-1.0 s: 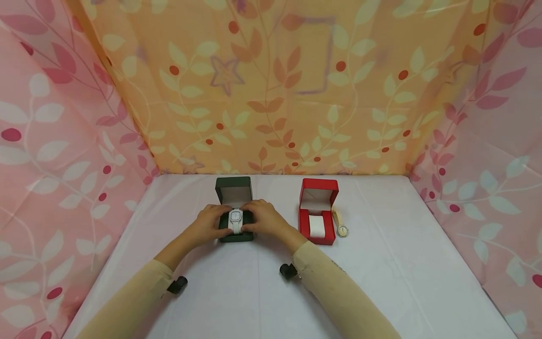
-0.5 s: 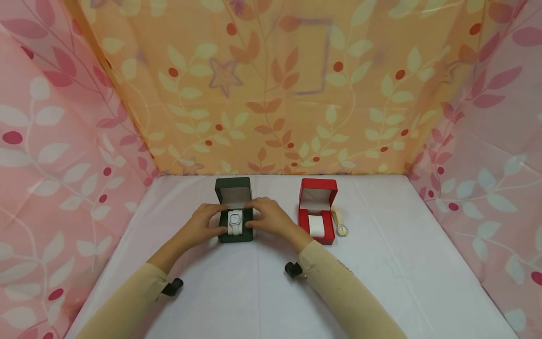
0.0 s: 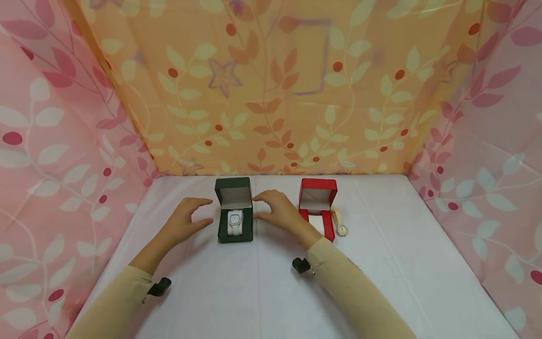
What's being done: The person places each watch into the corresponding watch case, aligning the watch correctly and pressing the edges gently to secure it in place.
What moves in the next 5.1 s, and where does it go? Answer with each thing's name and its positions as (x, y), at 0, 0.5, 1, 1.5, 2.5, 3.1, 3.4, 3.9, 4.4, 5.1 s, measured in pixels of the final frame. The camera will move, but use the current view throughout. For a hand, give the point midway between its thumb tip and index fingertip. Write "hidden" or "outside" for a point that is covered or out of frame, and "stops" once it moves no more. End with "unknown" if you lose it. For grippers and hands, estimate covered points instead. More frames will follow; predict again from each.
left hand: (210, 212) (204, 202) (207, 192) (213, 187) (216, 186) (216, 188) (215, 191) (215, 195) (215, 197) (215, 202)
right hand: (252, 209) (254, 199) (254, 189) (248, 183) (245, 183) (245, 186) (245, 188) (245, 192) (245, 195) (245, 200)

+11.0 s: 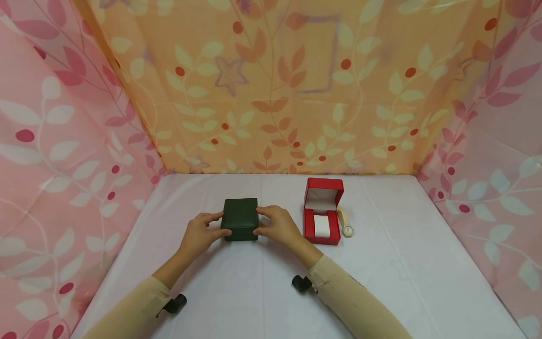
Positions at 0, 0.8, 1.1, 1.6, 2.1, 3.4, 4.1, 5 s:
left hand: (226, 223) (225, 223) (226, 220) (235, 218) (252, 221) (307, 227) (320, 222) (323, 225)
right hand: (253, 222) (254, 222) (256, 221) (266, 222) (282, 225) (329, 221) (346, 216) (350, 218)

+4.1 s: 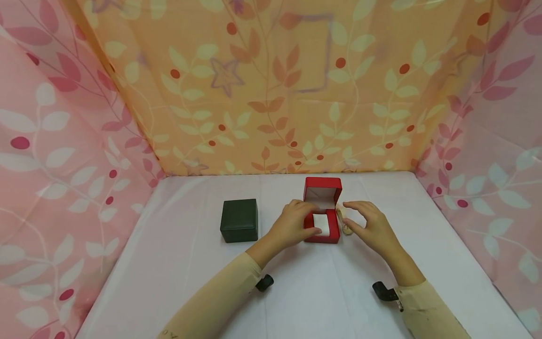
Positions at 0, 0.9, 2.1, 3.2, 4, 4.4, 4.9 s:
white watch cushion: (321, 224) (321, 224) (321, 224) (321, 221) (319, 217) (308, 217) (295, 215)
cream round-faced watch: (346, 228) (346, 228) (346, 227) (346, 218) (346, 215) (341, 217) (329, 218)
left hand: (319, 222) (322, 224) (320, 224) (322, 222) (319, 218) (309, 218) (295, 216)
right hand: (344, 214) (349, 216) (349, 226) (350, 221) (349, 216) (344, 218) (332, 219)

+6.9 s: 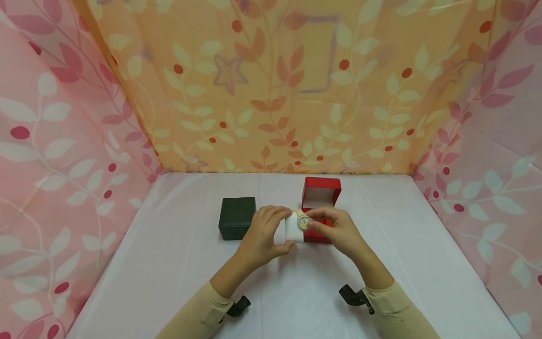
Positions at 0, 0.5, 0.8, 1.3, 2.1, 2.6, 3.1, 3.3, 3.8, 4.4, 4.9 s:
white watch cushion: (294, 227) (292, 223) (290, 219) (288, 218) (288, 216) (288, 215) (287, 214) (287, 214) (286, 213) (293, 221) (294, 222)
cream round-faced watch: (303, 222) (299, 218) (296, 215) (294, 214) (297, 211) (296, 211) (294, 211) (294, 211) (291, 211) (300, 221) (300, 222)
left hand: (292, 229) (290, 225) (287, 222) (285, 220) stops

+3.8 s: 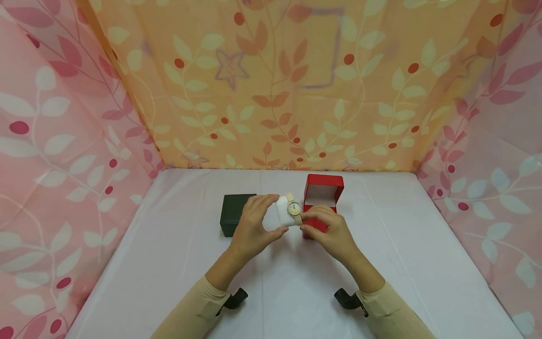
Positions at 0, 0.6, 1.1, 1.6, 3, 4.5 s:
white watch cushion: (288, 211) (295, 219) (296, 220) (297, 221) (299, 225) (295, 219)
cream round-faced watch: (293, 209) (302, 220) (302, 220) (302, 221) (301, 225) (298, 220)
left hand: (282, 215) (289, 223) (291, 223) (292, 224) (294, 227) (290, 222)

